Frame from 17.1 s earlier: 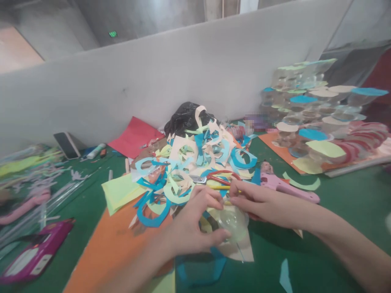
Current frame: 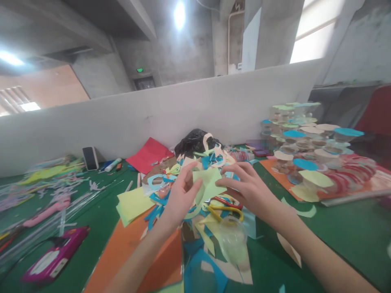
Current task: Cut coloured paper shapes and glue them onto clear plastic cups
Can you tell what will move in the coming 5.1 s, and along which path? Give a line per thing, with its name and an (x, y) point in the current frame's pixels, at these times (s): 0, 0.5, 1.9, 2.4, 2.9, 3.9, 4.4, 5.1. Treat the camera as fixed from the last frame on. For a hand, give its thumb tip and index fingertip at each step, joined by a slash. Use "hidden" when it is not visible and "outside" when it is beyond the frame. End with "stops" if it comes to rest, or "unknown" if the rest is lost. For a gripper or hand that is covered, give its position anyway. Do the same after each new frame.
light green paper square: (208, 183) (213, 180) (214, 177) (209, 183) (208, 190) (211, 185) (210, 187) (215, 190)
left hand: (202, 178)/(199, 164) (209, 186)/(210, 181) (212, 190)/(201, 187) (204, 183)/(204, 182) unknown
right hand: (225, 185)/(219, 186) (217, 184)/(215, 176) (230, 168)/(231, 179) (219, 180)/(218, 179) (218, 194)/(207, 194) (219, 183)/(217, 186) (218, 190)/(215, 190) (218, 187)/(220, 191)

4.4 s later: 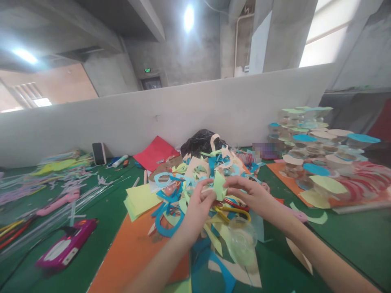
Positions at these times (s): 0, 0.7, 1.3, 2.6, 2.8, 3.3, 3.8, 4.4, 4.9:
light green paper square: (219, 186) (224, 189) (222, 190) (223, 187) (223, 187) (225, 189) (223, 187) (213, 182) (205, 179)
left hand: (219, 190)/(215, 182) (222, 194)/(222, 190) (225, 195)/(222, 197) (224, 196)/(221, 205) (224, 196)/(223, 205) (223, 197)/(223, 203) (219, 192)/(220, 197) (212, 186)/(210, 194) (205, 182)/(205, 189)
right hand: (227, 189)/(223, 189) (227, 186)/(229, 190) (225, 187)/(226, 188) (225, 186)/(226, 193) (226, 183)/(227, 192) (225, 184)/(225, 190) (220, 196)/(224, 204) (230, 184)/(227, 192) (228, 208)/(230, 197)

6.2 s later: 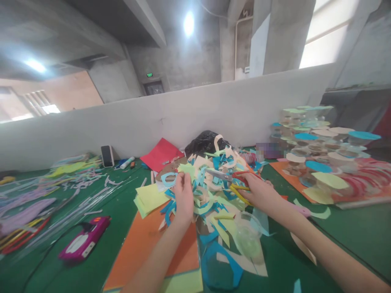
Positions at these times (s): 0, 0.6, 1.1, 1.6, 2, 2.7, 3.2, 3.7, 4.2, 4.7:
light green paper square: (187, 171) (204, 175) (210, 175) (207, 174) (193, 171) (202, 175) (199, 174) (205, 174) (222, 180) (227, 182)
red and yellow scissors: (235, 182) (240, 176) (239, 182) (237, 191) (240, 183) (241, 191) (239, 190) (240, 185) (244, 180) (243, 180)
left hand: (188, 174)/(190, 181) (204, 179)/(207, 184) (207, 182)/(209, 182) (206, 179)/(208, 181) (194, 177)/(195, 179) (202, 174)/(201, 182) (200, 173)/(199, 182) (205, 175)/(204, 184) (222, 182)/(219, 190) (227, 185)/(223, 193)
right hand: (240, 187)/(237, 178) (237, 176)/(235, 186) (231, 189)/(236, 189) (231, 196)/(237, 193) (232, 191)/(241, 188) (230, 200)/(240, 197) (229, 201)/(237, 196) (225, 193)/(238, 193) (227, 187)/(235, 182) (227, 192)/(233, 180)

